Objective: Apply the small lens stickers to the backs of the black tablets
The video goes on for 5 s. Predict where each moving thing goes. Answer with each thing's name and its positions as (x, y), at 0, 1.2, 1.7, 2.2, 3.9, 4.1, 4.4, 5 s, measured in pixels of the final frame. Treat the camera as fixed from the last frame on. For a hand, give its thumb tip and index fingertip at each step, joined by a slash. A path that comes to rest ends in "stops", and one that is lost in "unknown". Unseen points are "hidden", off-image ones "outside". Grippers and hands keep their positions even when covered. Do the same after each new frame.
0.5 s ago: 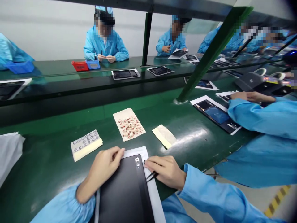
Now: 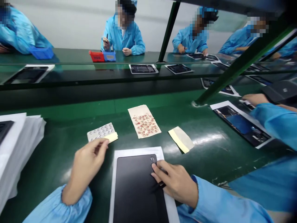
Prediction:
black tweezers: (159, 185) (109, 140) (159, 147) (160, 177) (160, 152) (161, 151) (163, 151) outside
black tablet on white foam sheet: (138, 191) (138, 191) (138, 191) (138, 191) (150, 160) (153, 155) (157, 149) (145, 199)
grey lens sticker sheet with yellow strip: (102, 134) (102, 148) (101, 141) stops
left hand: (107, 144)/(107, 144) (104, 150)/(107, 141) (96, 146)/(77, 135) (130, 161)/(132, 155) unknown
right hand: (156, 174)/(153, 166) (106, 141)/(104, 141) (148, 149)/(151, 152) (160, 166)/(154, 159) (152, 157)/(146, 150) unknown

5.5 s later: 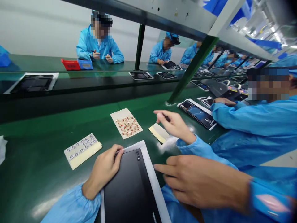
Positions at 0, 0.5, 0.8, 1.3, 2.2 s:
black tweezers: (166, 117) (153, 148) (149, 147) (152, 148) (153, 148)
black tablet on white foam sheet: (129, 191) (130, 185) (129, 181) (129, 175) (131, 182)
left hand: (123, 151)/(122, 152) (124, 152)/(123, 152) (124, 152)/(123, 152) (116, 159)/(113, 159) (119, 159)/(121, 153)
right hand: (157, 114)/(153, 114) (144, 148)/(146, 157) (138, 152)/(138, 155) (142, 150)/(141, 155) (142, 152)/(140, 155)

